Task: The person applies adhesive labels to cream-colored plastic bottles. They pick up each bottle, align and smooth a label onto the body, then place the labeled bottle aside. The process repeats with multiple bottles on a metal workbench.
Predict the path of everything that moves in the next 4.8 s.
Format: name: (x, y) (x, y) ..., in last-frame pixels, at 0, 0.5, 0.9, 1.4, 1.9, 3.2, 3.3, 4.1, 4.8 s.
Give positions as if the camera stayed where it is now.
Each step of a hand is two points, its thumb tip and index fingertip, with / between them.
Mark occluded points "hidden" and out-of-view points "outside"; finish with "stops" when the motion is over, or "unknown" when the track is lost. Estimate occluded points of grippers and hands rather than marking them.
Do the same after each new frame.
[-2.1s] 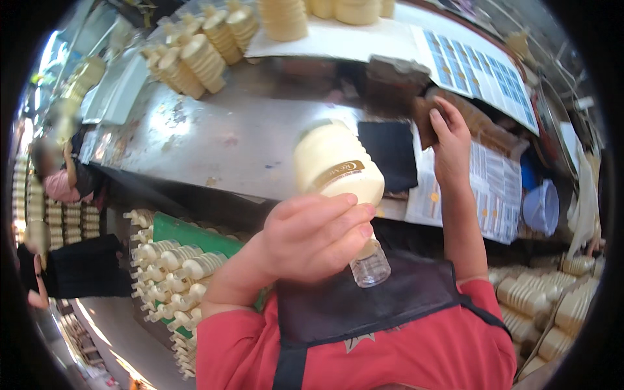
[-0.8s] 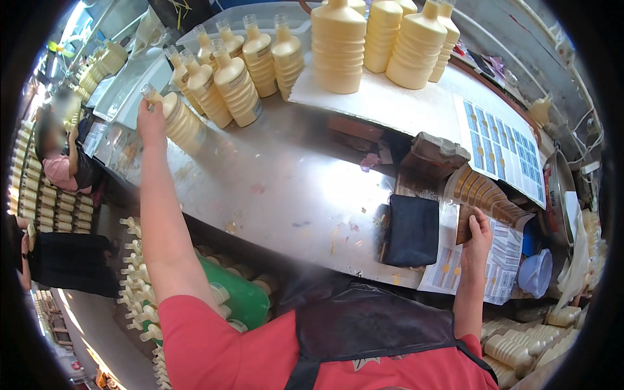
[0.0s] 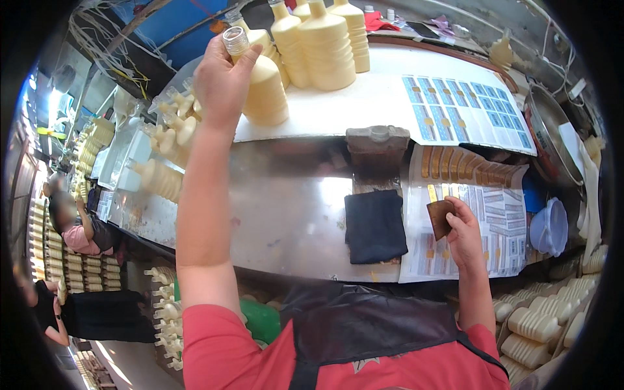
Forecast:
cream plastic bottle: (261, 88) (372, 193) (374, 189) (371, 191) (373, 186) (381, 189) stops
brown scraper card: (440, 218) (405, 260) (406, 247) (458, 257) (438, 295) (464, 242) (465, 242) (476, 274) (455, 254)
narrow strip label: hidden hidden hidden hidden hidden hidden hidden (467, 223) (427, 219)
left hand: (255, 44)/(240, 39) (382, 118)/(362, 112) (385, 204)/(352, 166) (373, 207)/(345, 171) (374, 221)/(346, 184) (457, 240)/(453, 224) (457, 237)/(452, 222) (465, 212)/(465, 214) (416, 218)/(422, 209)
right hand: (447, 217)/(444, 196) (388, 224)/(394, 196) (387, 206)/(395, 190) (462, 222)/(459, 223) (441, 269)/(442, 265) (465, 213)/(464, 206) (465, 213)/(464, 205) (472, 234)/(471, 223) (436, 212)/(428, 211)

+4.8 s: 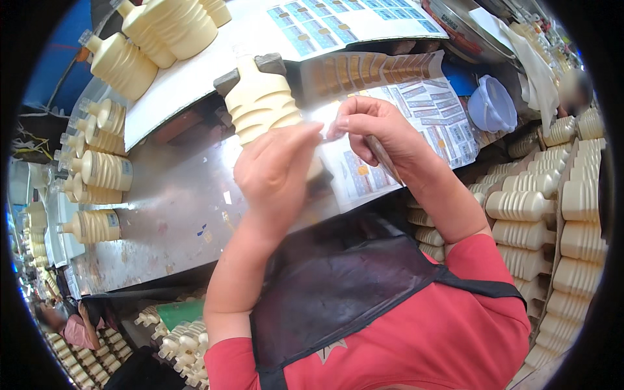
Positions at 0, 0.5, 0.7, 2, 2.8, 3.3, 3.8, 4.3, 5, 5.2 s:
cream plastic bottle: (266, 115) (266, 115) (266, 115) (266, 115) (277, 130) (277, 128) (277, 129) (278, 131) (272, 128) (268, 127)
brown scraper card: (384, 160) (347, 181) (329, 165) (307, 132) (318, 126) (322, 120) (313, 132) (328, 130) (316, 128) (312, 127)
narrow strip label: (330, 134) (291, 140) (268, 120) (263, 97) (269, 97) (268, 97) (266, 100) (256, 105) (262, 102) (262, 101)
left hand: (315, 137)/(316, 124) (273, 135)/(271, 121) (245, 114)/(244, 106) (238, 96)/(242, 95) (244, 96)/(248, 91) (237, 98)/(244, 95) (243, 97)/(248, 94) (244, 116)/(245, 101) (285, 125)/(238, 104) (287, 124)/(240, 104)
right hand: (339, 122)/(331, 126) (303, 142)/(298, 142) (287, 118)/(284, 124) (284, 85)/(287, 89) (285, 80)/(277, 79) (293, 78)/(276, 77) (283, 82)/(272, 81) (302, 84)/(291, 72) (265, 95)/(281, 81) (261, 95)/(279, 82)

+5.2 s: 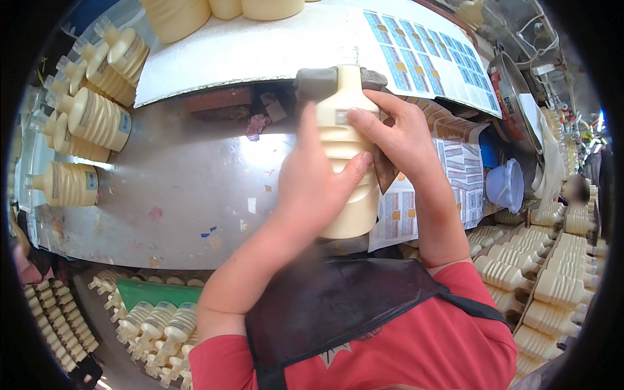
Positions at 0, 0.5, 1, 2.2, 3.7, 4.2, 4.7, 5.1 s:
cream plastic bottle: (348, 154) (347, 155) (346, 162) (344, 163) (343, 164) (345, 163) (346, 164) (349, 167)
brown scraper card: (385, 170) (382, 170) (391, 163) (382, 175) (382, 95) (386, 104) (371, 81) (360, 71)
left hand: (364, 157)/(311, 106) (363, 157)/(309, 106) (316, 105)/(314, 98) (308, 107)/(321, 101) (311, 106)/(324, 100) (311, 105)/(325, 102) (287, 100)/(332, 96) (302, 99)/(344, 96)
right hand: (352, 114)/(359, 100) (350, 114)/(360, 100) (383, 101)/(355, 100) (368, 112)/(350, 104) (384, 104)/(387, 77) (394, 102)/(399, 81) (382, 80)/(388, 58) (369, 77)/(372, 46)

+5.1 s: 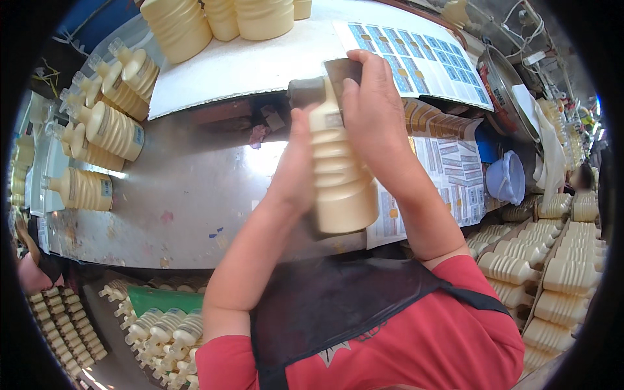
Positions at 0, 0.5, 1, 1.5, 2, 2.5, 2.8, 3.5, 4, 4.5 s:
cream plastic bottle: (338, 164) (339, 164) (337, 165) (338, 167) (335, 167) (324, 166) (329, 164) (322, 163) (326, 162) (330, 161)
brown scraper card: (340, 78) (372, 95) (370, 95) (338, 85) (355, 92) (403, 99) (415, 132) (438, 104) (423, 152) (384, 242)
narrow strip label: (332, 120) (341, 123) (334, 126) (323, 123) (329, 125) (320, 126) (328, 123) (316, 125) (322, 123) (332, 115)
blue barcode label: hidden hidden hidden hidden hidden hidden hidden hidden (446, 86) (354, 196)
left hand: (291, 106)/(331, 102) (313, 112)/(322, 112) (302, 115)/(318, 113) (293, 106)/(327, 104) (304, 114)/(319, 111) (287, 136)/(288, 122) (319, 179)/(290, 144) (310, 190)/(285, 152) (315, 187)/(288, 151) (316, 204)/(291, 171)
right hand: (348, 82)/(349, 55) (375, 98)/(384, 76) (373, 96)/(379, 75) (349, 87)/(357, 62) (362, 96)/(370, 71) (412, 92)/(408, 82) (420, 96)/(415, 84) (445, 81)/(442, 74) (450, 101)/(449, 89) (375, 204)/(370, 193)

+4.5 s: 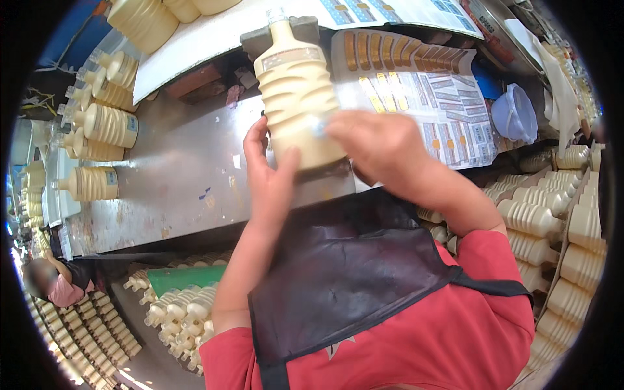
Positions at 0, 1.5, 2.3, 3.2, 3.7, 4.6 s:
brown scraper card: (363, 176) (358, 182) (361, 181) (333, 119) (336, 143) (315, 180)
blue barcode label: (320, 129) (313, 144) (314, 144) (315, 146) (313, 145) (317, 143)
left hand: (288, 146)/(263, 120) (298, 142)/(267, 116) (309, 147)/(267, 117) (315, 150)/(268, 116) (279, 141)/(264, 115) (295, 132)/(265, 113)
right hand: (346, 135)/(337, 123) (322, 138)/(329, 115) (324, 138)/(330, 115) (337, 117)/(330, 96) (333, 150)/(331, 136) (341, 178)/(334, 176)

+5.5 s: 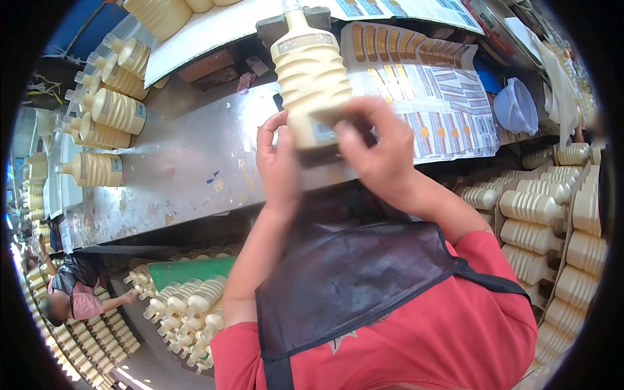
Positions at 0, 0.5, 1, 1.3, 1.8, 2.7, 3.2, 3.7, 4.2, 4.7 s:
cream plastic bottle: (313, 88) (309, 86) (311, 87) (314, 87) (310, 86) (302, 89) (311, 81) (310, 81) (325, 75) (325, 75)
brown scraper card: (331, 127) (347, 101) (332, 151) (326, 165) (340, 105) (357, 107) (442, 160) (428, 181) (433, 164) hidden
left hand: (285, 127)/(285, 112) (318, 119)/(278, 102) (301, 115)/(275, 101) (291, 115)/(278, 100) (312, 124)/(274, 104) (307, 143)/(273, 115) (316, 136)/(289, 99) (314, 139)/(286, 101) (364, 158)/(359, 130) (398, 144)/(392, 116)
right hand: (344, 128)/(342, 108) (357, 104)/(361, 78) (354, 155)/(351, 153) (344, 164)/(337, 157) (349, 108)/(344, 90) (361, 103)/(371, 84) (434, 122)/(428, 138) (428, 155)/(429, 148) (427, 130)/(426, 116) (387, 98)/(383, 94)

